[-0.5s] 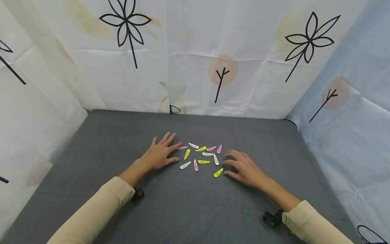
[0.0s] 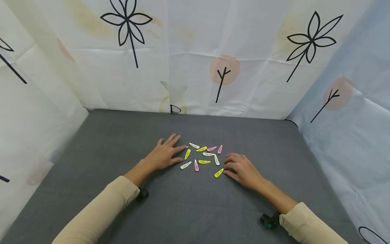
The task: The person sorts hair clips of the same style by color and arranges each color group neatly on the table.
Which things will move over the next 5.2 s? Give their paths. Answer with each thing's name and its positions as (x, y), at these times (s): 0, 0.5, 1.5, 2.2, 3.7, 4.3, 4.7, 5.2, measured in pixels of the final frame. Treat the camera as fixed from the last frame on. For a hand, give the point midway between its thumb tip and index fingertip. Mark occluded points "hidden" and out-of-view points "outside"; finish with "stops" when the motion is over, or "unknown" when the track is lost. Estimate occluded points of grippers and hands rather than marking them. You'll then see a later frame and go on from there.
yellow hair clip: (188, 155) (188, 155) (188, 154) (190, 158) (189, 157) (188, 157) (179, 155) (153, 152)
left hand: (183, 154) (186, 154) (187, 154) (185, 159) (190, 159) (189, 159) (181, 156) (154, 152)

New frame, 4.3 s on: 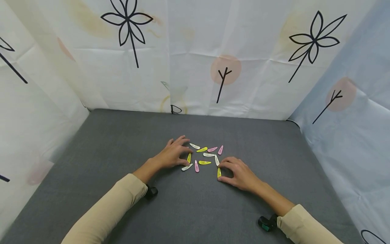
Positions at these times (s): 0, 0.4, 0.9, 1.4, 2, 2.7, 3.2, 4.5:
yellow hair clip: (189, 158) (180, 155) (154, 152) (146, 152) stops
left hand: (190, 160) (181, 156) (154, 153) (146, 154) (145, 153) (145, 153) (146, 152) (196, 154)

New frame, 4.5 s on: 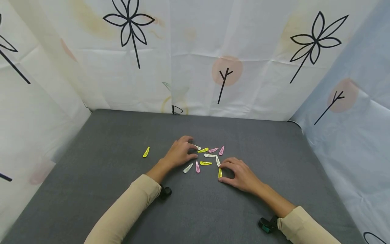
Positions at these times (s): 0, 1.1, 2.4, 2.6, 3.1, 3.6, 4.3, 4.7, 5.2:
yellow hair clip: (204, 150) (204, 150) (199, 153) (199, 153) (199, 153) (199, 153) (198, 155) (183, 150) (160, 153)
left hand: (197, 154) (199, 152) (196, 152) (198, 154) (199, 154) (199, 154) (199, 155) (183, 151) (159, 154)

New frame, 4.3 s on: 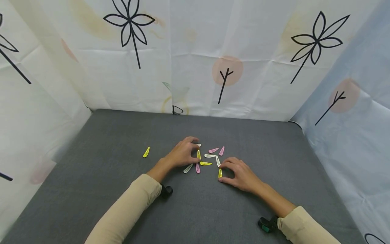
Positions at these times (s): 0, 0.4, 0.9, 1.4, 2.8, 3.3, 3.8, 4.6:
yellow hair clip: (199, 155) (184, 150) (160, 153) (157, 154) (154, 154) stops
left hand: (199, 156) (183, 151) (159, 154) (155, 154) (152, 154) (154, 154) (170, 156) (199, 166)

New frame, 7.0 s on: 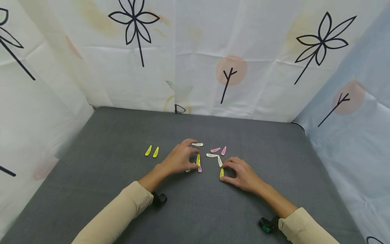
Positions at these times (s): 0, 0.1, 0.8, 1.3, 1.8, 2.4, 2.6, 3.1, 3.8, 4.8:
yellow hair clip: (198, 160) (194, 158) (165, 154) stops
yellow hair clip: (222, 173) (222, 173) (222, 173) (222, 173) (222, 173) (221, 173) (222, 173) (221, 173) (222, 173) (201, 165)
left hand: (198, 162) (194, 160) (165, 156) stops
right hand: (220, 175) (220, 175) (220, 175) (220, 175) (220, 175) (220, 175) (220, 175) (220, 175) (220, 174) (199, 167)

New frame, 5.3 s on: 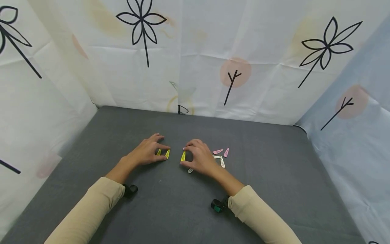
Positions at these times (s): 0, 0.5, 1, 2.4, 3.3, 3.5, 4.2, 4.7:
yellow hair clip: (183, 157) (176, 154) stops
right hand: (181, 158) (173, 155) (172, 155) (191, 155) (226, 152) stops

